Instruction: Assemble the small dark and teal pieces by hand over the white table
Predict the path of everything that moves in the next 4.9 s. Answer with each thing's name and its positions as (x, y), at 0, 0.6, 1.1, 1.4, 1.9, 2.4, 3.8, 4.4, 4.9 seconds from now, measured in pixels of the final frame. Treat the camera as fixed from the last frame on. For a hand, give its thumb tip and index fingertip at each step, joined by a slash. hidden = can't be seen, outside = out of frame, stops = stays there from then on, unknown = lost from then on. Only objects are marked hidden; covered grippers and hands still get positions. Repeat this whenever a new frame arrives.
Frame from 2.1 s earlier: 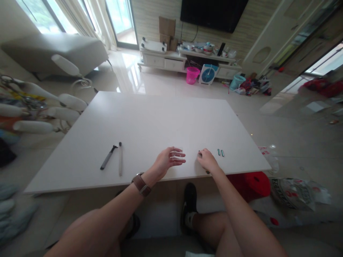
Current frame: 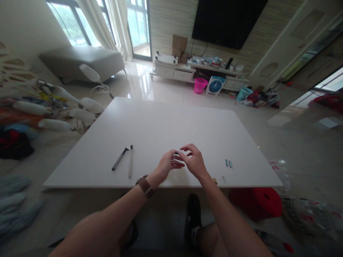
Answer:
small dark and teal razor cartridge: (177, 153) (177, 153) (177, 153) (178, 153) (178, 152) (178, 152) (175, 150) (175, 146) (175, 149)
small dark and teal razor cartridge: (227, 163) (227, 163) (227, 163) (227, 163) (227, 163) (227, 163) (176, 153) (174, 150) (178, 154)
left hand: (177, 152)/(180, 154) (178, 152)/(177, 155) (178, 153)/(177, 154) (179, 152)/(177, 155) (179, 150)/(178, 154) (179, 150)/(179, 154) (175, 149)/(179, 151) (175, 146)/(178, 147) (178, 152)/(179, 151)

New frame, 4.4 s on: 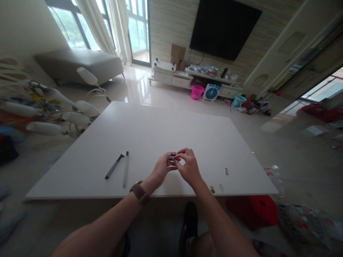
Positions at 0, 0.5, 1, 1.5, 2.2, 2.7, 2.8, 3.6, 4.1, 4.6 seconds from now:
small dark and teal razor cartridge: (227, 171) (227, 171) (227, 171) (227, 171) (222, 171) (187, 158) (184, 159) (169, 161) (176, 166) (174, 163)
left hand: (173, 154)/(177, 155) (176, 160)/(177, 159) (176, 160)/(177, 158) (176, 160)/(177, 158) (173, 158)/(174, 157) (170, 154)/(174, 155) (170, 155)/(175, 156) (172, 154)/(175, 152) (176, 162)/(177, 155) (176, 160)/(176, 154)
right hand: (176, 159)/(173, 160) (183, 159)/(180, 156) (182, 157)/(179, 155) (180, 159)/(177, 156) (221, 175)/(220, 175) (189, 160)/(188, 159) (185, 159)/(184, 159) (174, 162)/(171, 164) (178, 166)/(177, 155) (175, 163)/(175, 153)

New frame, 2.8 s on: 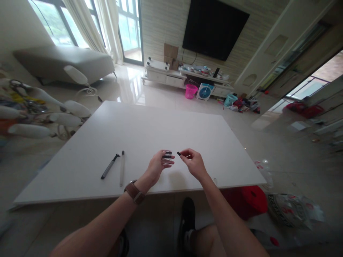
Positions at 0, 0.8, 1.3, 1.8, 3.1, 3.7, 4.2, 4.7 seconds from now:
small dark and teal razor cartridge: (168, 153) (167, 150) (169, 153) (168, 150) (168, 152) (168, 152) (144, 148) (112, 146)
small dark and teal razor cartridge: (168, 156) (166, 154) (170, 156) (169, 154) (169, 156) (169, 156) (141, 153) (112, 150)
small dark and teal razor cartridge: (179, 153) (165, 156) (171, 160) (170, 158) (170, 160) (170, 160) (142, 159) (107, 158)
left hand: (166, 152)/(170, 153) (168, 150)/(171, 149) (172, 158)/(172, 151) (171, 156)/(172, 150) (169, 160)/(171, 152) (170, 157)/(171, 152) (150, 154)/(143, 148) (110, 146)/(120, 144)
right hand: (180, 155)/(179, 155) (170, 158)/(167, 160) (174, 162)/(172, 151) (171, 159)/(171, 149) (171, 162)/(170, 152) (169, 162)/(170, 151) (161, 166)/(162, 152) (162, 170)/(158, 162)

